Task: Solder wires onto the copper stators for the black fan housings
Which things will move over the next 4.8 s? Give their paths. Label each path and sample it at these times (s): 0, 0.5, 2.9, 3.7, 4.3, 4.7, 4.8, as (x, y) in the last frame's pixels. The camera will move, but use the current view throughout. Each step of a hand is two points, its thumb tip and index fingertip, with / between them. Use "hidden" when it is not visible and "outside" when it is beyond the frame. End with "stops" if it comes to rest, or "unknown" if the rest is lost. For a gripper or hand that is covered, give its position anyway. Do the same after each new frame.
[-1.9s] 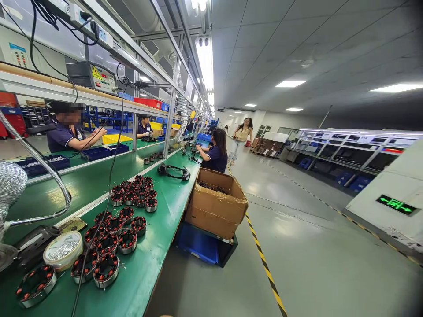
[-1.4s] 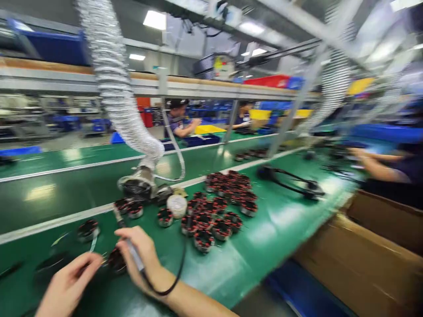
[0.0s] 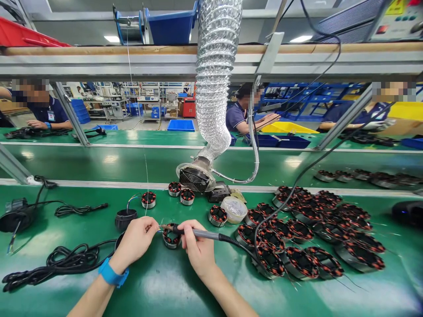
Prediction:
soldering iron: (202, 233) (207, 232) (179, 236) (201, 233) (207, 240) (210, 240) (211, 239)
right hand: (185, 223)/(178, 230) (190, 222)/(182, 226) (155, 252)/(166, 219) (187, 222)/(181, 219) (190, 230)/(181, 235) (193, 228)/(184, 233) (194, 227)/(185, 232)

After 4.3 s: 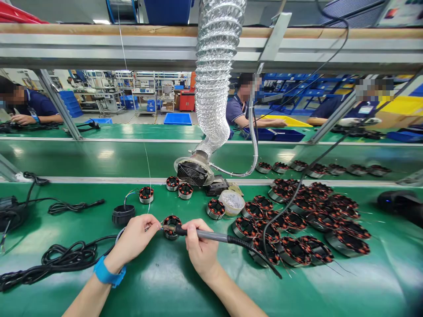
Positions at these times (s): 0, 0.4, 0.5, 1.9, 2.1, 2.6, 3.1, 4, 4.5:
soldering iron: (206, 234) (210, 233) (211, 233) (206, 233) (194, 237) (175, 231) (176, 238) (212, 238) (206, 245)
right hand: (190, 224)/(180, 229) (193, 222)/(184, 227) (194, 222)/(184, 227) (190, 221)/(181, 224) (180, 221)/(173, 215) (167, 225)/(160, 211) (171, 232)/(162, 219) (194, 225)/(186, 229) (190, 233)/(182, 238)

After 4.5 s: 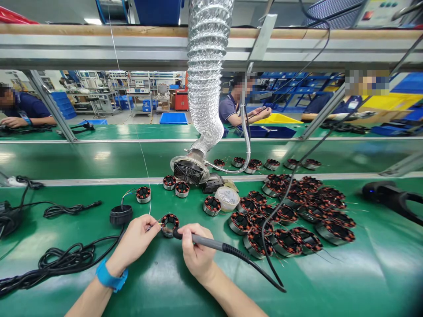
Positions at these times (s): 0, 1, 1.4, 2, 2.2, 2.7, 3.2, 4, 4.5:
soldering iron: (202, 240) (192, 231) (175, 223) (180, 222) (180, 221) (180, 223) (179, 224) (178, 225) (189, 224)
copper-wound stator: (169, 225) (169, 225) (169, 224) (176, 222) (176, 222) (175, 224) (175, 223) (175, 223) (151, 210)
grey cable with colored lead wires: (123, 232) (123, 234) (133, 255) (130, 236) (144, 257) (147, 256) (149, 255) (144, 250) (108, 255)
left hand: (162, 223)/(159, 231) (163, 223)/(159, 231) (164, 228)/(157, 234) (177, 225)/(165, 237) (172, 226)/(161, 233) (173, 220)/(163, 230) (175, 220)/(164, 230) (163, 207)/(160, 217) (126, 177)/(131, 184)
right hand: (186, 229)/(179, 234) (181, 219)/(174, 215) (167, 234)/(164, 209) (172, 232)/(169, 208) (172, 234)/(169, 207) (172, 234)/(169, 208) (172, 235)/(168, 209) (169, 237)/(168, 208) (180, 214)/(178, 201)

